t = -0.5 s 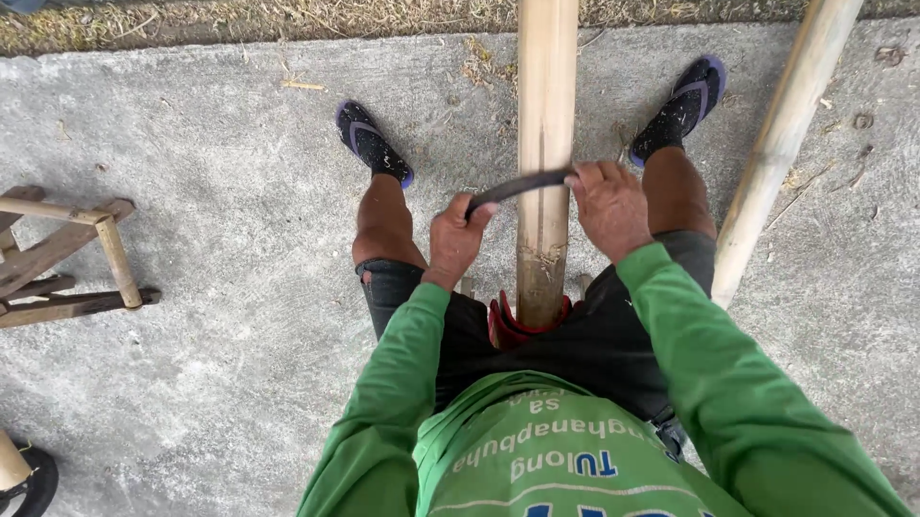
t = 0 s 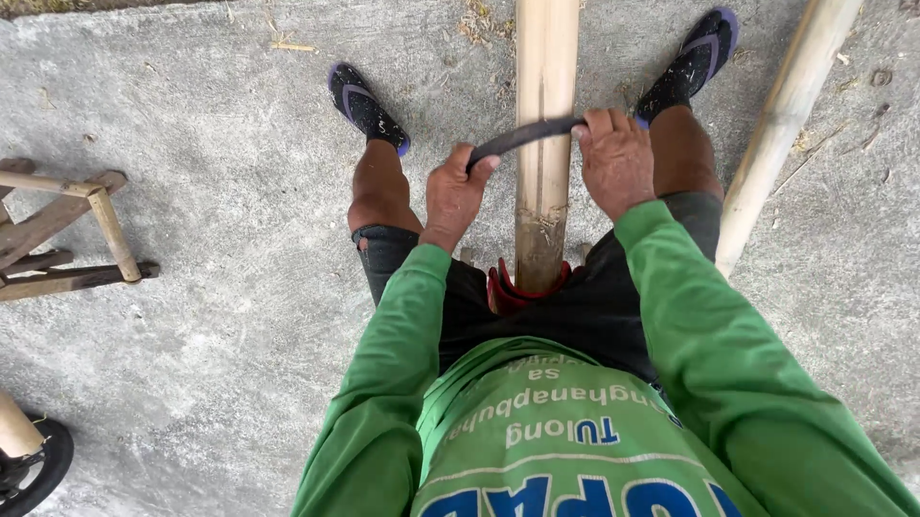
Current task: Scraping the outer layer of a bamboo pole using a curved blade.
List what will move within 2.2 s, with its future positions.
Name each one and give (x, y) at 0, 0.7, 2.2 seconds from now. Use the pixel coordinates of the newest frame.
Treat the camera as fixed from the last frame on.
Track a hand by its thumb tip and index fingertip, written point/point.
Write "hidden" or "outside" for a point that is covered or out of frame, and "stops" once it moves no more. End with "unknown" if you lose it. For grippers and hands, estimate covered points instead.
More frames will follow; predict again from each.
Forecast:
dark curved blade: (523, 135) (529, 195) (545, 182)
left hand: (500, 159)/(484, 162) (501, 205)/(482, 203) (499, 190)/(485, 188)
right hand: (577, 130)/(590, 122) (578, 190)/(590, 185) (737, 206)/(722, 194)

